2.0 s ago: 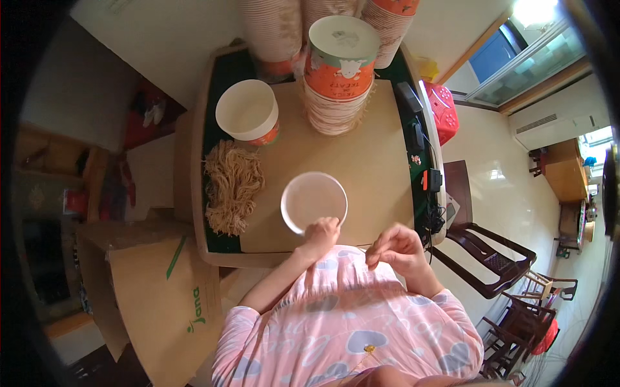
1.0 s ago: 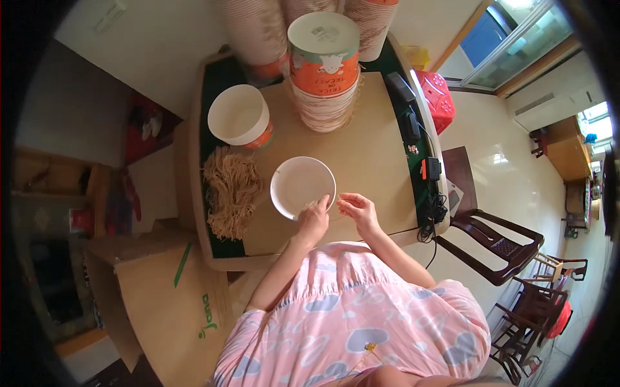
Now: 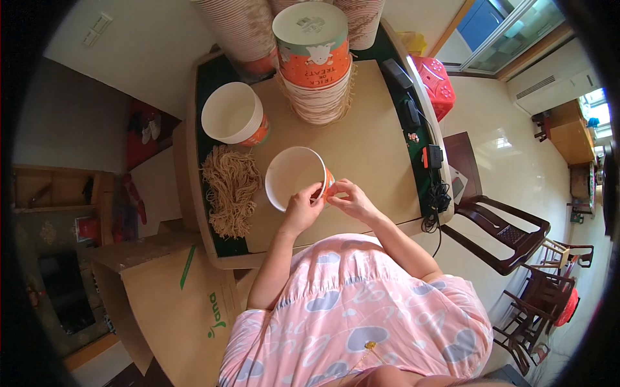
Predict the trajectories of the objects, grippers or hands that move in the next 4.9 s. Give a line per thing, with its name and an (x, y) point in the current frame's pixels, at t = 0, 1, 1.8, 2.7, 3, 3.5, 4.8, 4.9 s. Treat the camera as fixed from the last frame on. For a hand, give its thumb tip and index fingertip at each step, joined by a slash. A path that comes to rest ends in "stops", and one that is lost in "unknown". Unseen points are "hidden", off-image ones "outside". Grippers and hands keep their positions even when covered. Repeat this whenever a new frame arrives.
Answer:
orange trick-or-treat paper bucket: (298, 179) (309, 193) (316, 197) (331, 225) (331, 225) (313, 206) (309, 210) (309, 210)
piece of tan twine: (325, 196) (329, 193) (343, 190) (344, 204) (347, 202) (350, 203) (344, 203) (345, 203)
left hand: (321, 197)/(323, 184) (332, 197)/(336, 204) (342, 187)/(345, 192) (340, 198)/(344, 206) (345, 198)/(345, 198) (347, 201)/(344, 200) (339, 203)/(338, 201) (341, 205)/(339, 203)
right hand: (330, 199)/(328, 196) (338, 201)/(335, 188) (350, 196)/(347, 192) (346, 211)/(348, 207) (348, 205)/(350, 202) (354, 199)/(354, 202) (348, 201)/(345, 204) (348, 201)/(346, 203)

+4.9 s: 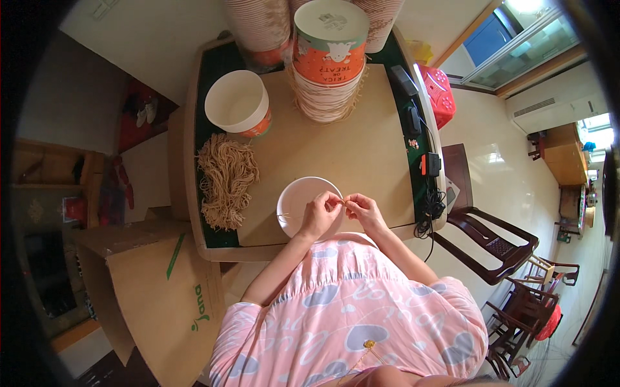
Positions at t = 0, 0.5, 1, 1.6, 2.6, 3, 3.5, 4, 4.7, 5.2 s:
right hand: (347, 201)/(344, 203) (347, 201)/(344, 202) (351, 206)/(350, 202) (350, 204)/(349, 202) (350, 213)/(351, 207) (348, 214)/(351, 210) (350, 212)/(351, 210) (353, 212)/(354, 209) (345, 209)/(344, 207) (346, 210)/(344, 206)

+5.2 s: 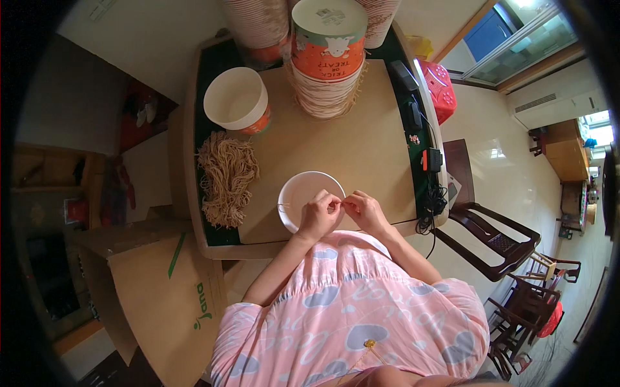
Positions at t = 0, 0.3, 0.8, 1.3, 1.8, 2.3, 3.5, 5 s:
piece of tan twine: (342, 202) (342, 202) (342, 204) (334, 203) (332, 204) (329, 205) (332, 204) (326, 199)
left hand: (338, 204)/(337, 203) (339, 205)/(337, 204) (339, 204)/(337, 204) (330, 204)/(331, 204) (329, 206)/(329, 205) (326, 206)/(325, 207) (326, 204)/(327, 204) (323, 196)/(325, 200)
right hand: (347, 206)/(345, 203) (347, 206)/(345, 203) (346, 207)/(344, 204) (340, 208)/(339, 202) (338, 206)/(338, 201) (335, 209)/(334, 203) (336, 200)/(338, 202) (332, 207)/(332, 192)

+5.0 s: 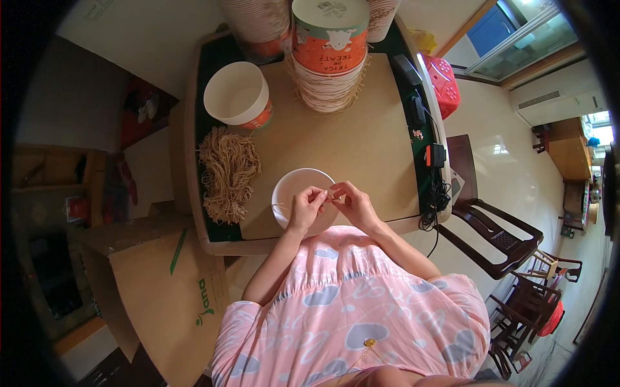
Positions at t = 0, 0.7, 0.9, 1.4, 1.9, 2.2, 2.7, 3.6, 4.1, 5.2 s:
orange trick-or-treat paper bucket: (302, 198) (303, 196) (304, 194) (305, 192) (302, 198) (303, 200) (313, 206) (322, 212) (327, 160) (330, 26)
piece of tan twine: (328, 194) (327, 197) (328, 197) (333, 195) (340, 200) (345, 200) (350, 203) hidden hidden hidden
left hand: (325, 192)/(327, 196) (322, 193)/(322, 197) (321, 193)/(321, 196) (328, 195)/(330, 197) (339, 200)/(341, 206) (343, 203)/(344, 208) (349, 215)/(348, 218) (296, 192)/(297, 193) (284, 175)/(289, 151) (310, 94)/(302, 77)
right hand: (334, 202)/(334, 187) (336, 200)/(337, 193) (337, 200)/(337, 192) (337, 199)/(338, 196) (342, 204)/(343, 200) (343, 204)/(344, 198) (349, 199)/(350, 195) (341, 185)/(339, 185) (368, 157)/(357, 139) (367, 80)/(366, 74)

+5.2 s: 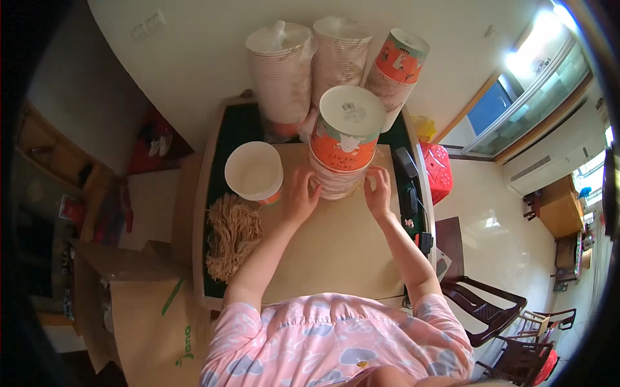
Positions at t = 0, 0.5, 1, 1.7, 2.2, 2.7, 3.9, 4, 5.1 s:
orange trick-or-treat paper bucket: (255, 172) (255, 172) (255, 173) (254, 167) (309, 223) (329, 249) (322, 253) stops
left hand: (319, 185)/(314, 169) (316, 193)/(312, 192) (221, 173)/(217, 174) (227, 169)/(226, 164) (218, 221)/(221, 222) (238, 226)/(233, 227) (313, 267)/(311, 263) (320, 270)/(318, 266) (318, 264)/(316, 263)
right hand: (370, 177)/(369, 171) (347, 197)/(337, 188) (279, 170)/(281, 167) (276, 163)/(279, 162) (348, 216)/(347, 197) (360, 251)/(361, 240) (333, 279)/(346, 243) (330, 281)/(344, 244) (324, 287)/(334, 250)

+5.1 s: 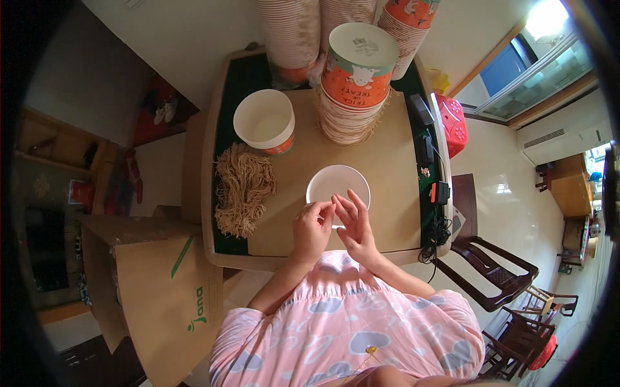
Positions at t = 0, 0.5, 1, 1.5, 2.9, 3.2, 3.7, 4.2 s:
piece of tan twine: hidden hidden hidden hidden (218, 163) (186, 164) (280, 209) (339, 240)
left hand: (333, 208)/(330, 207) (332, 205)/(331, 202) (328, 206)/(325, 207) (259, 186)/(259, 185) (225, 163)/(225, 166) (186, 155)/(187, 156) (281, 212)/(281, 214) (329, 249)/(327, 248)

